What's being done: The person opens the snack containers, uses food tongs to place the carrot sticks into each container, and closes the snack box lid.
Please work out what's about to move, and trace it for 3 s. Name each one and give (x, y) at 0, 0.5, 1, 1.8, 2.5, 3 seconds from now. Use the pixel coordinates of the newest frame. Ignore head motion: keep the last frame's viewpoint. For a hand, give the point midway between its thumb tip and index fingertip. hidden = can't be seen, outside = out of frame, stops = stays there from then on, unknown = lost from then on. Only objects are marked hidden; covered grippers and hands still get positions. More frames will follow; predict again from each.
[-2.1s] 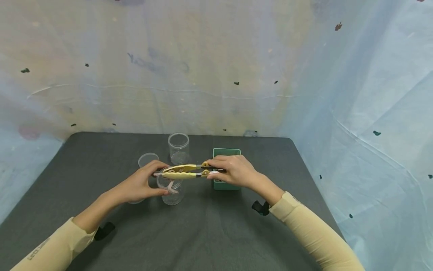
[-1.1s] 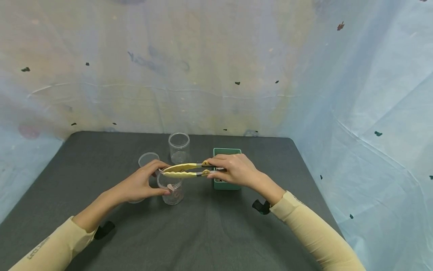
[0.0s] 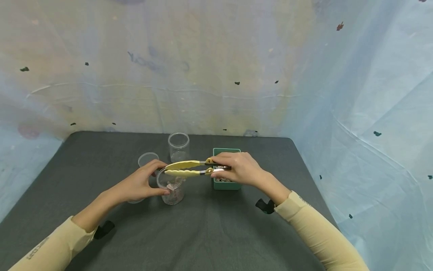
yellow food tongs: (200, 168) (217, 168) (217, 172) (212, 169) (208, 171) (218, 171)
bunch of pinkish snack sticks: (177, 178) (179, 178) (179, 178) (174, 175) (173, 192) hidden
right hand: (208, 171) (226, 170) (225, 173) (221, 170) (216, 173) (226, 173)

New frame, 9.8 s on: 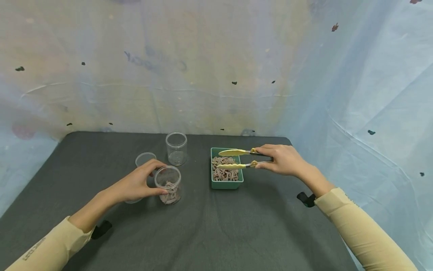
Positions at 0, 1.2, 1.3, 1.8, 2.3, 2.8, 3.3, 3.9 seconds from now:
right hand: (253, 159) (249, 162) (249, 163) (250, 164) (252, 165) (253, 165) (257, 166) (261, 165)

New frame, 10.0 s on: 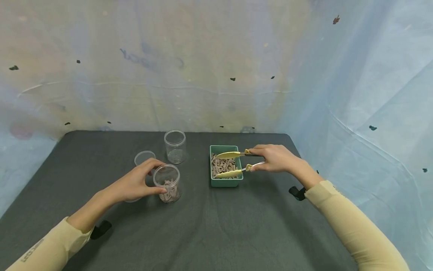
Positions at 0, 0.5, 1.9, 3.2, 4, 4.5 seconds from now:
yellow food tongs: (243, 162) (241, 161) (242, 162) (252, 156) (248, 153) (235, 151)
bunch of pinkish snack sticks: hidden hidden (221, 166) (226, 155) (221, 150) (203, 148)
right hand: (247, 162) (245, 159) (246, 164) (259, 159) (257, 156) (244, 154)

